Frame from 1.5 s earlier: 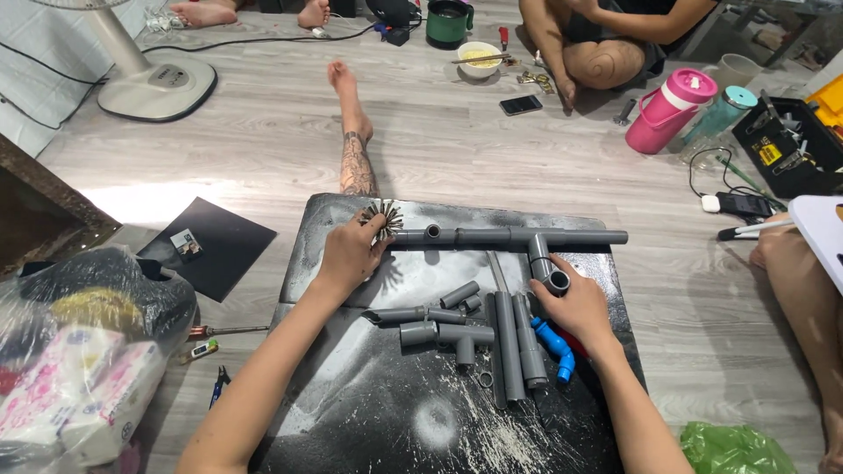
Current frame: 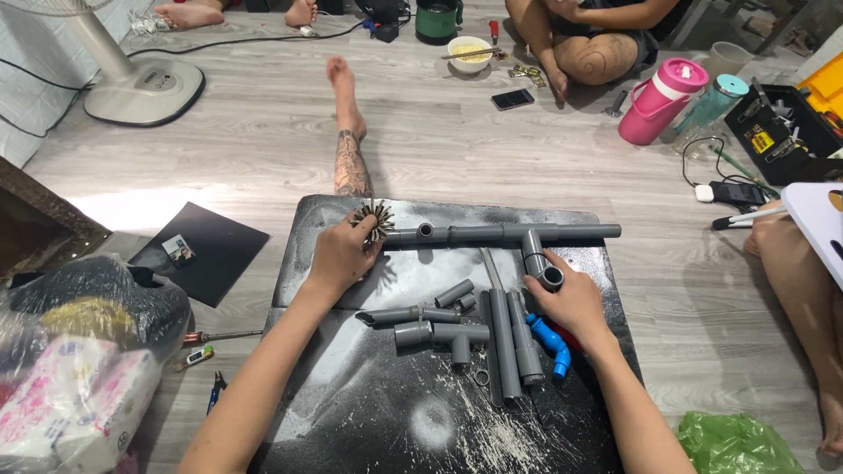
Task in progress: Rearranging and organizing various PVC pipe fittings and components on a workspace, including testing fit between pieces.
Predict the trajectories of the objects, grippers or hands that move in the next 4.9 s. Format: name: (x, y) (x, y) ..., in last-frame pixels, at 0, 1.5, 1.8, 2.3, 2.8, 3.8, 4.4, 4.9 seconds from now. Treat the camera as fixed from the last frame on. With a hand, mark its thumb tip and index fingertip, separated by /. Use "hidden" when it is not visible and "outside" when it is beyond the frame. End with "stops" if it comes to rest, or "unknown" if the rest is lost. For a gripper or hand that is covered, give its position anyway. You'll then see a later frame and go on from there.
left hand: (376, 239)/(372, 230) (275, 199)/(297, 202) (241, 205)/(270, 227) (267, 218)/(281, 242) (358, 251)/(362, 218) (378, 245)/(372, 231) stops

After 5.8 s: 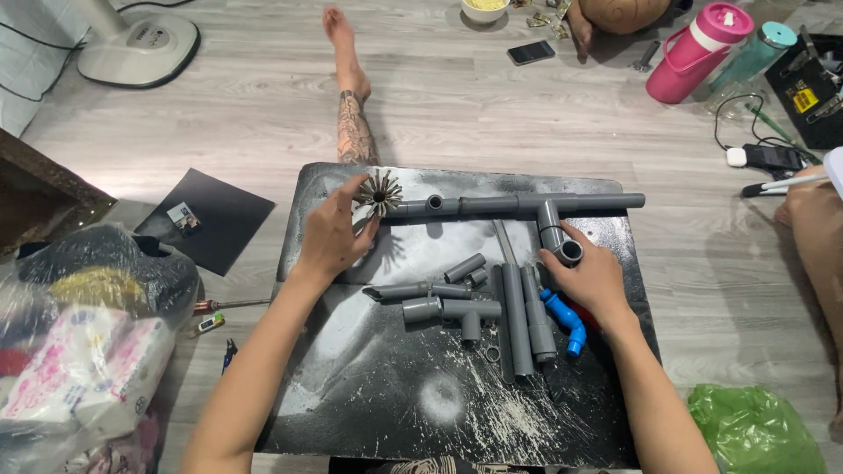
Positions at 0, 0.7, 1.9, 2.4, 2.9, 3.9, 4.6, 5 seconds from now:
short wide gray PVC coupling: (421, 311) (421, 311) (421, 311) (418, 313) (417, 303) (420, 290) (415, 270) (403, 279)
gray PVC pipe with angled tip: (400, 291) (400, 291) (400, 291) (412, 294) (419, 290) hidden hidden (418, 271)
left hand: (372, 216)/(363, 176) (332, 180)/(333, 215) (376, 260)/(370, 239) (427, 318)/(427, 285) (427, 315)/(433, 285) (424, 302)/(431, 278) (421, 276)/(439, 249) (408, 289)/(418, 260)
right hand: (541, 253)/(561, 226) (538, 253)/(560, 225) (540, 253)/(562, 224) (540, 256)/(559, 227) (544, 257)/(564, 226) (542, 255)/(565, 227) (533, 285)/(526, 278) (482, 329)/(494, 317)

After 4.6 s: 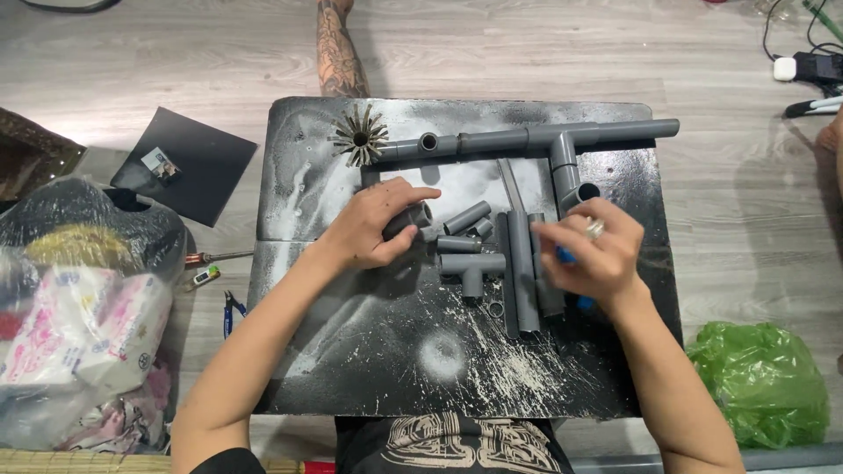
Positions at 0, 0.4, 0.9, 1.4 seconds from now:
gray PVC pipe with angled tip: hidden (414, 218) (431, 198) (431, 184)
left hand: (416, 225)/(436, 195) (403, 238)/(414, 206) (426, 210)/(410, 197) (442, 223)/(434, 195)
right hand: (541, 234)/(533, 226) (483, 282)/(497, 269) (516, 238)/(516, 238) (559, 215)/(535, 208)

